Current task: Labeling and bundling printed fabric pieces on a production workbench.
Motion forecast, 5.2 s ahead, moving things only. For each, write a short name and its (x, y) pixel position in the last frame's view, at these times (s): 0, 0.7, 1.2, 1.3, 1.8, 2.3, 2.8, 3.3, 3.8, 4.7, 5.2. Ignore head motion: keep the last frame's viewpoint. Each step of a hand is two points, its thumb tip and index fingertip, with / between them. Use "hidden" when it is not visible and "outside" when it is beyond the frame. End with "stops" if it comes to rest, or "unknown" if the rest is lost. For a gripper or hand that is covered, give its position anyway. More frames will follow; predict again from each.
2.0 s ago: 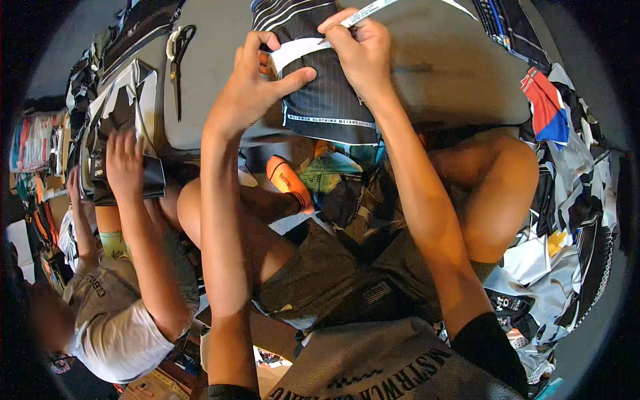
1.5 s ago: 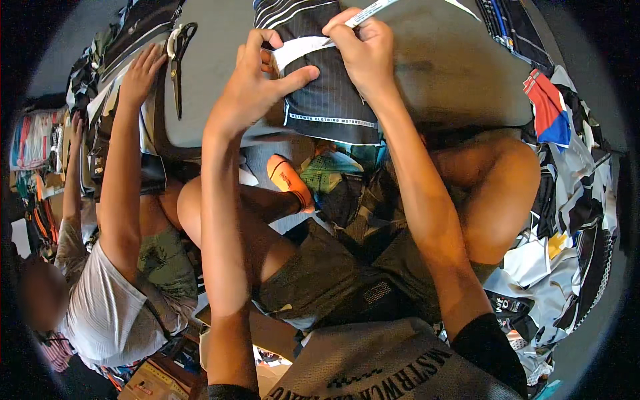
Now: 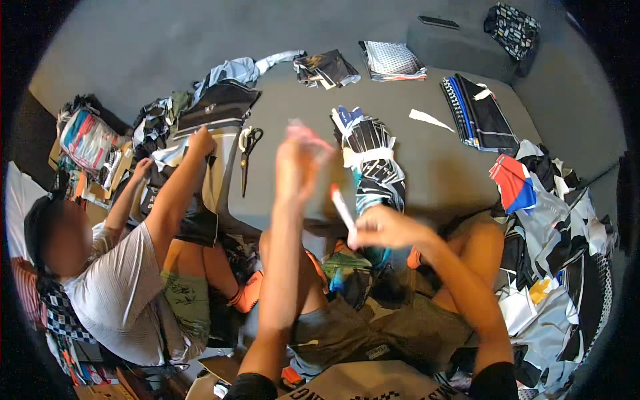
tied bundle of printed fabric: (370, 160) (370, 160) (370, 160) (370, 160) (370, 160) (370, 160) (370, 160) (370, 160) (370, 160) (370, 160) (352, 149)
marker pen with red end: (343, 212) (442, 165) (427, 173) (424, 176) (423, 171) (389, 178) (364, 170) (369, 159) (357, 163) (433, 10) hidden
translucent pink marker cap: (310, 137) (377, 153) (383, 177) (382, 179) (386, 176) hidden hidden hidden hidden hidden hidden
left hand: (298, 130)/(313, 136) (372, 154)/(378, 149) (389, 179)/(395, 173) (391, 183)/(397, 178) (391, 181)/(397, 176) (369, 173)/(369, 151) (373, 175)/(356, 125) (359, 170)/(338, 125) (340, 192)/(341, 169) (311, 176)/(309, 156) (352, 155)/(354, 175)
right hand: (354, 239)/(359, 245) (423, 163)/(419, 150) (410, 175)/(410, 170) (406, 180)/(408, 175) (406, 171)/(404, 168) (381, 198)/(375, 193) (364, 144)/(345, 165) (389, 142)/(382, 179) (379, 126)/(373, 147) (415, 43)/(419, 41) (377, 127)/(382, 140)

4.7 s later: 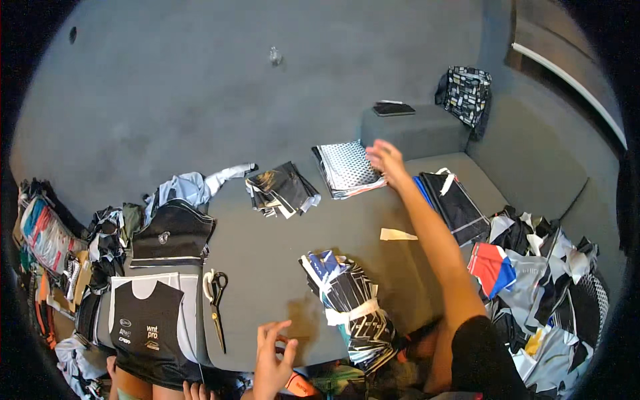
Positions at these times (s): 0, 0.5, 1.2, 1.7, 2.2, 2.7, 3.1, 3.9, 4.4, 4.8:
tied bundle of printed fabric: (352, 310) (356, 315) (348, 354) hidden hidden outside outside (290, 296) (282, 300) (342, 322)
left hand: (298, 342)/(292, 322) (333, 304)/(336, 316) (300, 333)/(341, 302) unknown
right hand: (376, 148)/(378, 142) (351, 262)/(356, 269) (413, 263)/(407, 260) (423, 248)/(419, 252) (412, 241)/(413, 247) (418, 274)/(418, 277) (412, 295)/(405, 298) (302, 271)/(286, 271) (300, 280)/(296, 282) (369, 302)/(371, 294)

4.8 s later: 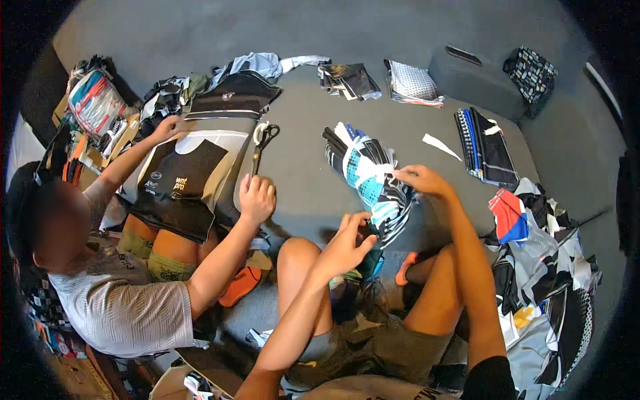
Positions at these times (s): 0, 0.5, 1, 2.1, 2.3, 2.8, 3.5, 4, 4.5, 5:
tied bundle of printed fabric: (371, 180) (360, 197) stops
left hand: (370, 238)/(370, 215) (405, 289)/(423, 261) outside (431, 277)/(517, 312) (404, 110)/(408, 109) (327, 104)/(331, 107) (327, 103)/(331, 104) (326, 101)/(331, 98) stops
right hand: (399, 177)/(401, 178) (438, 197)/(437, 196) (439, 198)/(439, 199) (464, 123)/(461, 123) (466, 81)/(463, 83) (452, 46)/(463, 51) (438, 53)/(444, 48) (437, 53)/(436, 46) stops

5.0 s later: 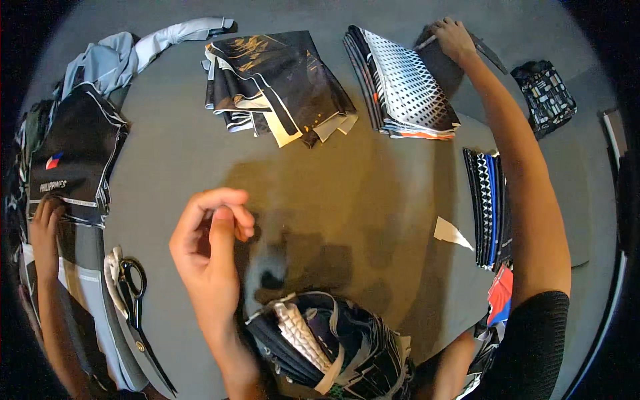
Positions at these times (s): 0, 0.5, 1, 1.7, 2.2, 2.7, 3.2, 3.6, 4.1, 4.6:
tied bundle of printed fabric: (330, 348) (330, 348) (330, 348) (310, 350) (307, 357) (332, 356) (332, 350) (337, 349) (340, 349) (342, 350)
marker pen with red end: (428, 41) (529, 306) (508, 387) (448, 349) (438, 388) outside (425, 391) (451, 388) outside (493, 392)
translucent pink marker cap: hidden hidden outside outside outside outside (321, 399) (323, 399) outside outside
left hand: (230, 208)/(245, 193) (468, 357)/(480, 328) outside (322, 398)/(289, 392) outside outside (351, 391)/(337, 393) (353, 392)/(339, 395) (349, 399)/(343, 396) (344, 399)/(340, 397)
right hand: (437, 33)/(437, 23) (532, 302)/(525, 296) (547, 355)/(525, 367) (473, 324)/(439, 354) (448, 376)/outside outside (419, 391)/(414, 398) (426, 394)/(410, 396) outside (467, 394)/(461, 380)

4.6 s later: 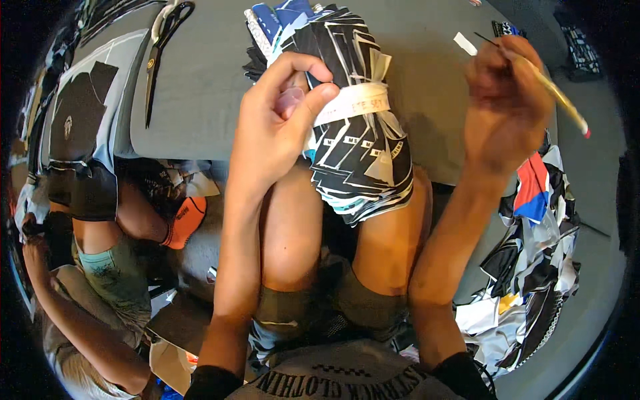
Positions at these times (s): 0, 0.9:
marker pen with red end: (540, 80) (444, 55)
right hand: (497, 55)/(473, 21) (381, 79)/(371, 72)

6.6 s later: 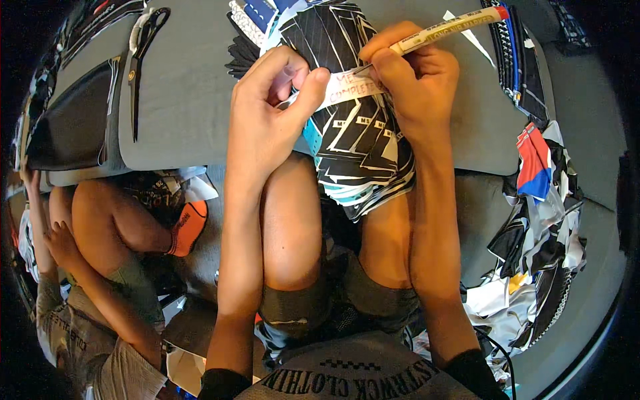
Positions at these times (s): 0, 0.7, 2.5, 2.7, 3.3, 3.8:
translucent pink marker cap: (293, 82) (294, 80) (271, 83) stops
left hand: (322, 80)/(300, 94) (319, 82)/(299, 93) (305, 82)/(295, 92) stops

